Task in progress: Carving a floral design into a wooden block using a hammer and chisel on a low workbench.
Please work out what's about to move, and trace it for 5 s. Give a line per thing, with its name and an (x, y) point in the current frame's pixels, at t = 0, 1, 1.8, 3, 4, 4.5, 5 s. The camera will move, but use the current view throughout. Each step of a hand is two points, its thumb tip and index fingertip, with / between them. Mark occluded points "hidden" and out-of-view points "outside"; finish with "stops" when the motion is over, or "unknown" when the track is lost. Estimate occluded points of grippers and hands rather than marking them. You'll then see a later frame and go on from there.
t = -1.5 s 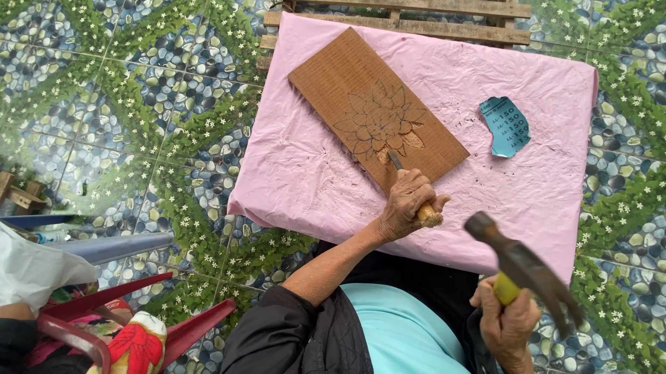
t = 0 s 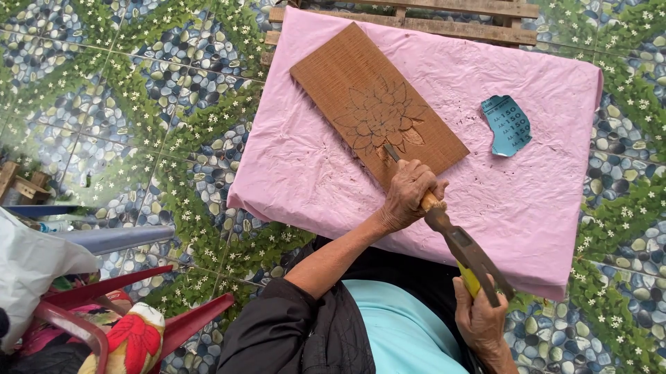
chisel with wooden handle: (409, 179) (408, 178) (406, 178) (403, 170) stops
left hand: (448, 183)/(433, 193) (443, 185)/(428, 193) (441, 182)/(424, 192) (436, 174)/(422, 186) (438, 172)/(425, 181) (438, 173)/(424, 181) (444, 174)/(427, 180)
right hand: (456, 284)/(464, 276) (466, 290)/(468, 284) (467, 284)/(465, 285) (457, 282)/(465, 271) (456, 274)/(465, 263) (460, 274)/(470, 264) (465, 277)/(473, 268)

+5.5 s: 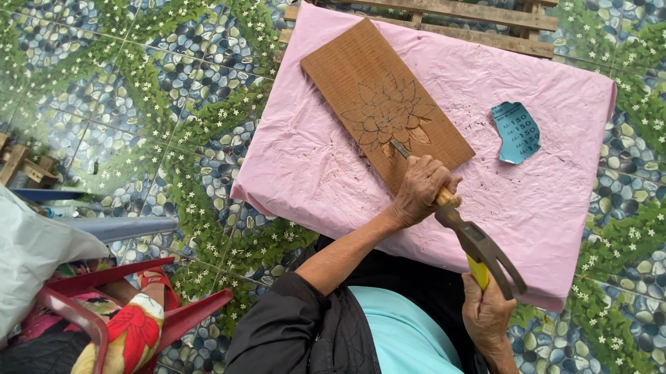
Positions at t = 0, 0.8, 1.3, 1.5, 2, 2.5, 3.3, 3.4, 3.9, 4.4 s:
claw hammer with yellow and black handle: (480, 274) (485, 281) (484, 279) (489, 279) (505, 285) (487, 256) (506, 267) (504, 260) (507, 253) (508, 265)
chisel with wooden handle: (421, 170) (423, 170) (423, 169) (423, 168) (426, 165) (425, 159) (428, 158) (428, 160) (428, 159) (363, 145)
left hand: (463, 186)/(446, 185) (466, 182)/(446, 183) (465, 176)/(447, 181) (467, 176)/(448, 181) (470, 174)/(453, 176) (468, 166)/(454, 170) (469, 160)/(456, 165) (469, 159)/(455, 164) (465, 157)/(455, 162) (404, 143)/(392, 136)
right hand: (470, 278)/(476, 269) (474, 281)/(476, 279) (474, 278)/(474, 284) (476, 279)/(478, 275) (489, 277)/(486, 281) (477, 264)/(481, 267) (490, 264)/(485, 270) (490, 259)/(487, 268) (494, 256)/(486, 263) (496, 271)/(494, 276)

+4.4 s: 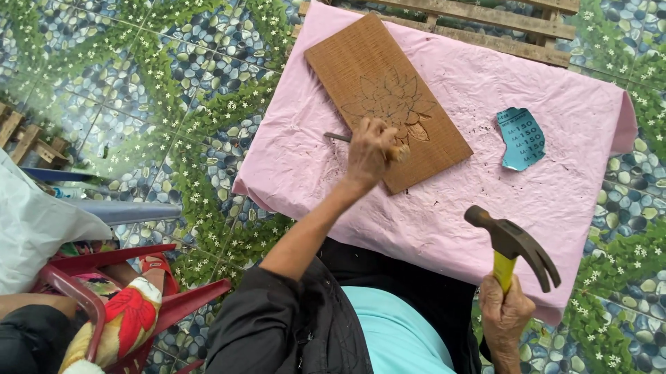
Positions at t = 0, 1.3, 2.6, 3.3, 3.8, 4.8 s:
claw hammer with yellow and black handle: (504, 271) (504, 260) (518, 253) stops
chisel with wooden handle: (364, 144) (316, 148) (297, 62) (324, 63) (320, 77) (316, 92)
wooden block with floral design: (388, 103) (388, 103) (381, 110) (402, 106) (398, 118) (399, 117)
left hand: (405, 144)/(394, 136) (361, 144)/(339, 144) (314, 65)/(314, 61) (343, 55)/(342, 47) (348, 75)/(334, 63) (339, 99)/(339, 79)
right hand: (492, 278)/(490, 282) (488, 256)/(505, 251) (448, 159)/(460, 140) (464, 169)/(474, 157) (464, 168)/(474, 159) (406, 149)/(413, 148)

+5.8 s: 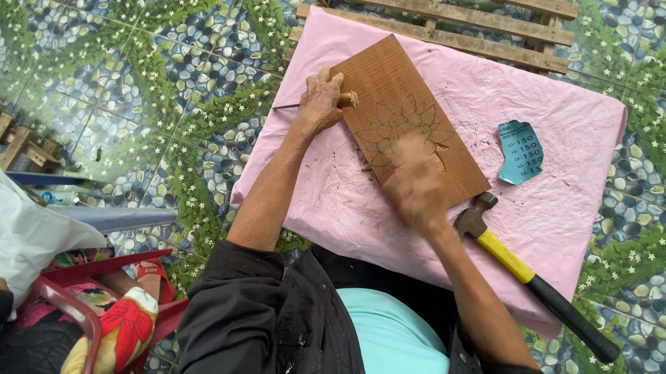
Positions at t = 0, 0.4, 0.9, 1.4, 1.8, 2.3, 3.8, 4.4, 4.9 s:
claw hammer with yellow and black handle: (522, 272) (522, 272) (522, 272) (522, 272) (522, 272) (522, 272) (510, 268) (510, 263) (521, 276)
chisel with wooden handle: (316, 103) (314, 106) (313, 111) (352, 206) (352, 212) (349, 211) (337, 172) (442, 132) (468, 137)
left hand: (336, 110)/(340, 88) (331, 110)/(337, 95) (337, 118)/(337, 99) (362, 224)/(383, 196) (358, 231)/(383, 195) (357, 230)/(379, 195) (353, 184)/(352, 169) (459, 149)/(467, 116) (485, 151)/(487, 141)
right hand: (380, 190)/(391, 157) (382, 190)/(393, 154) (412, 165)/(414, 160) (409, 159)/(411, 163) (406, 165)/(410, 162) (437, 139)/(434, 145) (486, 262)/(505, 244) (497, 264)/(511, 254) (510, 281)/(503, 274)

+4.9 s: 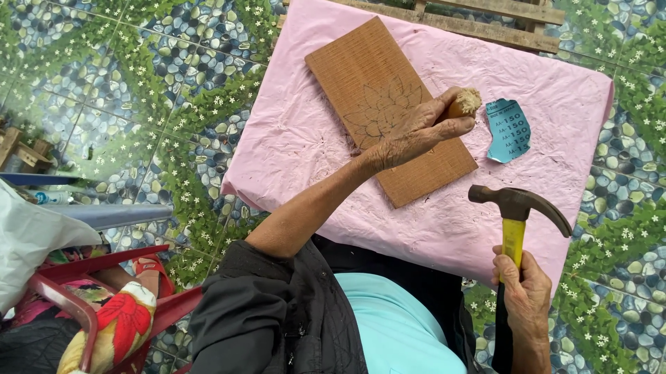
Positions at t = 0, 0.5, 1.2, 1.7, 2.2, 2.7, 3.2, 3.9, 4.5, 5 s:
claw hammer with yellow and black handle: (512, 249) (509, 244) (474, 201) (507, 155) (533, 180) (502, 225) (510, 225) stops
chisel with wooden handle: (454, 109) (337, 100) (303, 72) (285, 141) (286, 180) (325, 184) (289, 190) (315, 160) (286, 169) (329, 155)
wooden block with floral design: (390, 111) (390, 111) (391, 114) (398, 125) (398, 136) stops
torn piece of blue sandpaper: (508, 130) (508, 130) (508, 130) (508, 130) (508, 130) (508, 130) (555, 86) (345, 217) (539, 103) (374, 101)
left hand: (471, 122)/(473, 112) (373, 86)/(376, 82) (333, 65)/(326, 55) (316, 139)/(307, 128) (311, 179)/(313, 157) (346, 190)/(358, 175) (317, 188)/(324, 171) (361, 165)/(362, 136) (320, 157)/(319, 139) (352, 146)/(350, 129)
right hand: (501, 256)/(495, 250) (489, 239)/(488, 239) (455, 194)/(458, 179) (483, 147)/(491, 147) (516, 182)/(513, 187) (493, 216)/(491, 203) (548, 104)/(551, 108) (437, 164)/(441, 161) (525, 127)/(531, 125) (410, 122)/(417, 122)

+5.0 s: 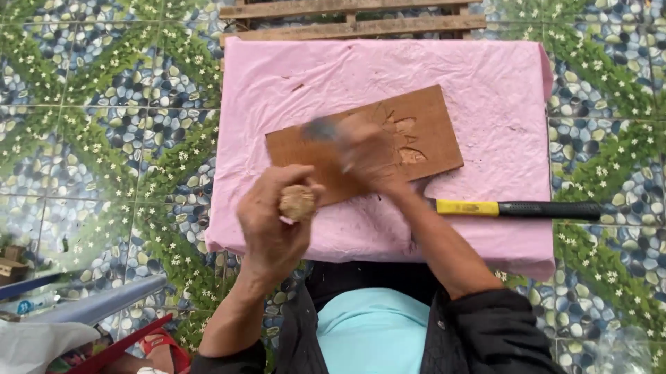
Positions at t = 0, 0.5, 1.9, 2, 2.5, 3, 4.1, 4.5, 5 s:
claw hammer with yellow and black handle: (489, 209) (489, 209) (489, 209) (520, 211) (527, 234) (545, 255) (585, 259) (588, 276) (564, 273)
chisel with wooden handle: (295, 204) (282, 214) (456, 189) (458, 190) (467, 193) (463, 210) (465, 191) (469, 189) (458, 181)
torn piece of blue sandpaper: (326, 132) (346, 167) (520, 142) stops
left hand: (314, 188)/(307, 174) (314, 199)/(303, 182) (504, 215)/(487, 199) (503, 220)/(491, 200) (515, 233)/(497, 212) (509, 252)/(497, 240) (516, 230)/(501, 213) (519, 205)/(496, 200) (505, 194)/(490, 187)
right hand: (367, 135)/(374, 134) (435, 135)/(438, 135) (510, 195)/(518, 184) (491, 221)/(501, 203) (503, 231)/(511, 231) (538, 267)/(543, 256) (551, 272)/(552, 259) (550, 269)/(543, 271) (529, 270)/(524, 269)

